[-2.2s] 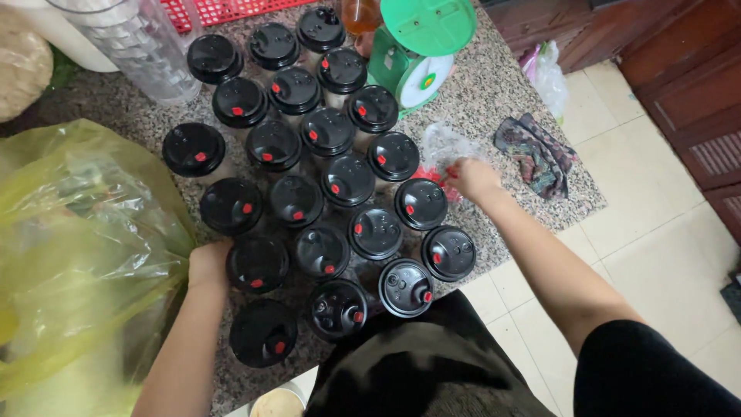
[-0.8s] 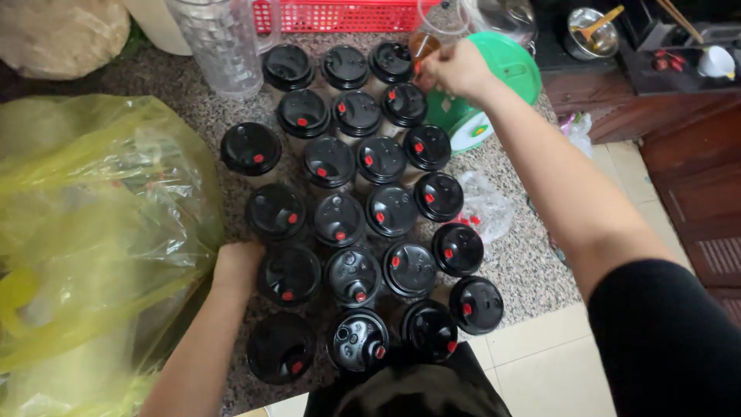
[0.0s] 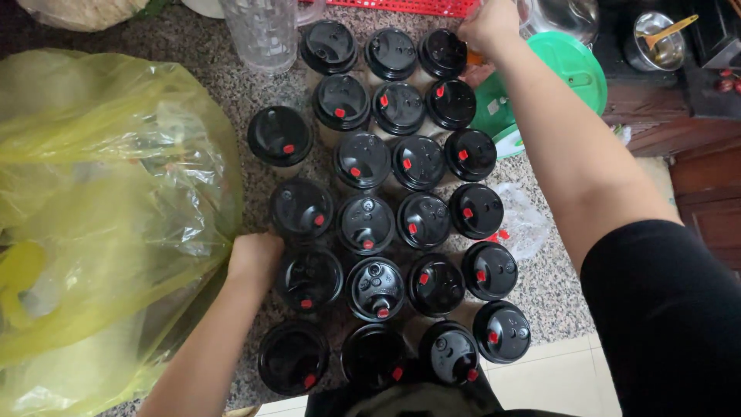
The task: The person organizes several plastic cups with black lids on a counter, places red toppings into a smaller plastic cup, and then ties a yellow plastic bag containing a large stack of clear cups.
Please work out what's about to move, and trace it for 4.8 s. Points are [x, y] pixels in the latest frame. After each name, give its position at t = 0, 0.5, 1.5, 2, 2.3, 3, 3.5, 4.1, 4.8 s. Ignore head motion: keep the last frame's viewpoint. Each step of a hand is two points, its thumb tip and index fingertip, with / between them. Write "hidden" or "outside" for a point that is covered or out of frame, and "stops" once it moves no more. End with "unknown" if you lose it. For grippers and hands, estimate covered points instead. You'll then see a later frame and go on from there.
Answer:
small red lid stopper: hidden hidden [383, 38] [374, 38] [372, 41] [370, 41] stops
left hand: [269, 250]/[269, 255] [269, 248]/[269, 254] [275, 242]/[273, 249] [275, 247]/[275, 252] [276, 240]/[273, 249] [272, 242]/[272, 250] [259, 250]/[263, 252] [263, 246]/[258, 245] [271, 247]/[274, 250]
right hand: [465, 29]/[475, 23] [465, 29]/[465, 27] [383, 33]/[384, 33] [375, 36]/[375, 35] [373, 35]/[373, 30] [374, 41]/[371, 33] [521, 169]/[515, 168] [497, 228]/[496, 216] [536, 168]/[524, 167]

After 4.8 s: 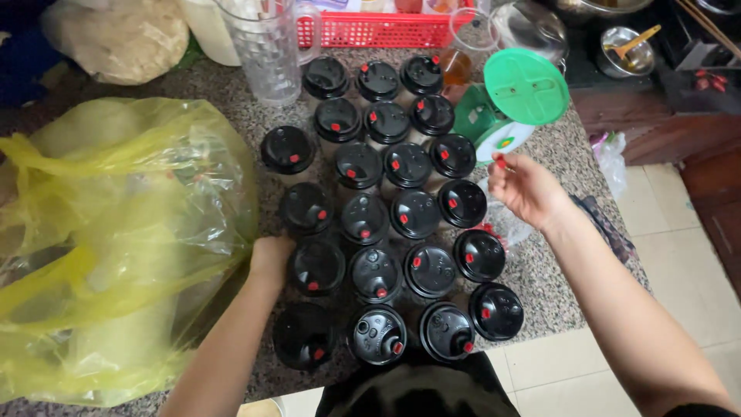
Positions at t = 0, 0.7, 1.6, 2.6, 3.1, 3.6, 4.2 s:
clear plastic bag of red stoppers: [501, 222] hidden hidden hidden hidden hidden [490, 201]
small red lid stopper: [500, 162] [325, 77] hidden [308, 65] stops
left hand: [283, 250]/[286, 253] [287, 253]/[288, 255] [288, 250]/[288, 255] [285, 250]/[286, 255] [283, 250]/[285, 253] [283, 246]/[283, 247] [266, 269]/[261, 255]
right hand: [507, 157]/[497, 158] [324, 75]/[332, 82] [317, 83]/[326, 83] [292, 116]/[285, 115] [290, 133]/[293, 130] [280, 74]/[280, 64] [503, 205]/[501, 199]

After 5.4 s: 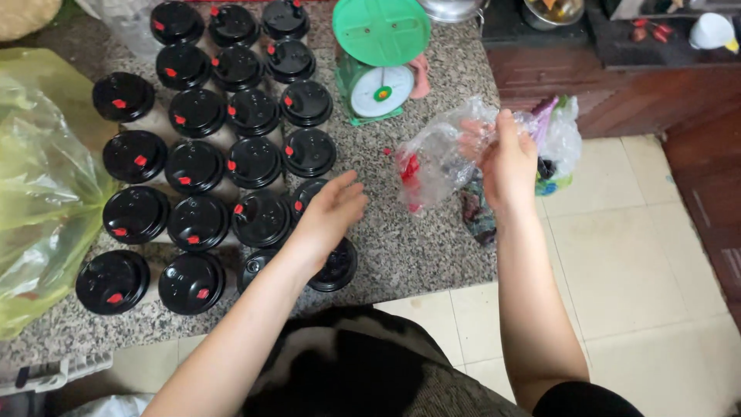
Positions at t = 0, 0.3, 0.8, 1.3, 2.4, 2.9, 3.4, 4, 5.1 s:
clear plastic bag of red stoppers: [446, 154] [456, 165] [450, 201] [313, 134] [251, 194] [252, 199] [226, 209] [168, 226] [138, 273]
loose red lid stoppers: [387, 151] [387, 151] [387, 151] [387, 151] [386, 170] [369, 161] [333, 141] hidden hidden
left hand: [362, 200]/[356, 173] [380, 173]/[386, 198] [394, 171]/[426, 179] [245, 149]/[278, 139] [183, 226]/[209, 204] [184, 230]/[212, 211] [146, 243]/[185, 214] [102, 266]/[132, 227] [86, 293]/[109, 254]
right hand: [508, 113]/[484, 118] [530, 132]/[511, 134] [519, 186]/[507, 175] [413, 223]/[428, 200] [391, 174]/[388, 169] [401, 179]/[408, 174] [371, 138]/[368, 120] [164, 267]/[154, 255] [101, 291]/[136, 206]

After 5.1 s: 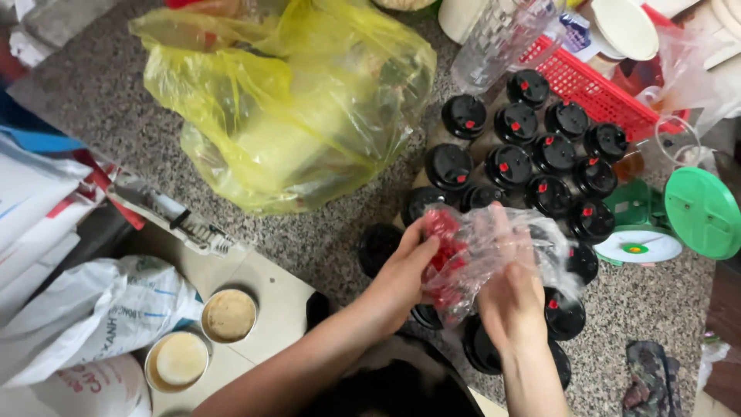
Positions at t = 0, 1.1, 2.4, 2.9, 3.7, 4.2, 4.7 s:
clear plastic bag of red stoppers: [486, 255] [444, 231] [491, 210] [531, 240] [495, 219] stops
yellow plastic bag: [295, 98] [295, 98] [310, 120] [290, 62] [293, 129] [304, 125] [286, 117]
stack of clear cups in a plastic sleeve: [289, 137] [289, 137] [289, 137] [289, 137] [289, 137] [300, 127] [274, 124]
left hand: [431, 235]/[440, 215] [373, 177]/[421, 212] [271, 74]/[277, 65] [254, 3]/outside [213, 197]/[197, 195] [285, 171]/[275, 158] [200, 151]/[188, 158]
right hand: [513, 265]/[513, 210] [386, 264]/[410, 208] [437, 222]/[445, 200] [474, 241]/[490, 220] [436, 231]/[447, 207] [439, 238]/[451, 215] [436, 235]/[447, 210]

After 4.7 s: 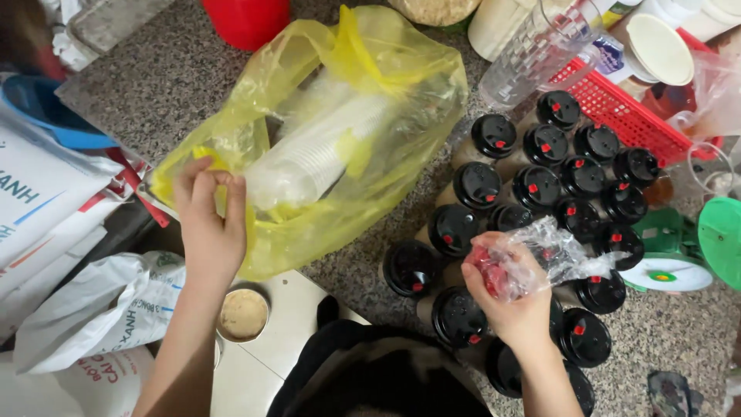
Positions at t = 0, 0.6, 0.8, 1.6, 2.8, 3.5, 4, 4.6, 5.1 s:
clear plastic bag of red stoppers: [533, 261] [535, 262] [531, 261] [542, 267] [554, 279] [558, 289] [594, 301] outside outside
clear plastic cup: hidden hidden hidden hidden [284, 194] [268, 219] [204, 302] outside outside
left hand: [239, 177]/[227, 184] [173, 205]/[168, 210] [259, 220]/[234, 232] [278, 259]/[265, 210] [291, 216]/[284, 204] [271, 220]/[264, 220] [166, 305]/[134, 313] [706, 416]/outside outside
right hand: [467, 267]/[479, 243] [476, 272]/[486, 250] [466, 271]/[478, 248] [481, 269]/[492, 249] [490, 281]/[508, 256] [495, 293]/[509, 270] [528, 303]/[545, 285] [712, 390]/outside outside

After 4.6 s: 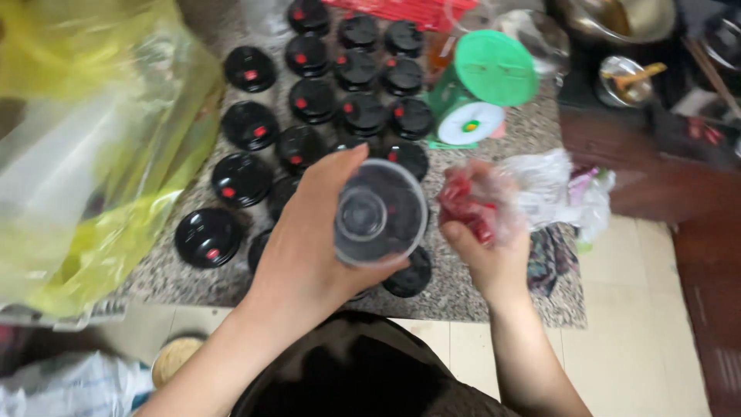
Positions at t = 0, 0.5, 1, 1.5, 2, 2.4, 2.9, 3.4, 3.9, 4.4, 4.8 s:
clear plastic bag of red stoppers: [504, 197] [625, 242] [585, 240] [563, 218] [549, 234] [548, 222] [483, 214] [471, 212] [475, 209] [487, 209] [490, 207]
clear plastic cup: [377, 213] [534, 199] [529, 219] hidden hidden hidden [567, 215] stops
left hand: [399, 263]/[355, 149] [508, 238]/[528, 162] [484, 258]/[516, 192] [512, 212]/[511, 211] [504, 213]/[508, 215] [494, 203]/[502, 213] [457, 178]/[460, 181] [444, 175]/[446, 176] [443, 168]/[443, 165] [451, 173]/[452, 165] [454, 167]/[456, 162]
right hand: [443, 225]/[477, 167] [544, 250]/[612, 203] [526, 258]/[580, 208] [524, 245]/[562, 182] [585, 246]/[570, 213] [620, 241]/[581, 198] [510, 244]/[496, 238] [489, 250]/[470, 253] [492, 254]/[472, 253] [502, 248]/[479, 251] [515, 247]/[523, 241]

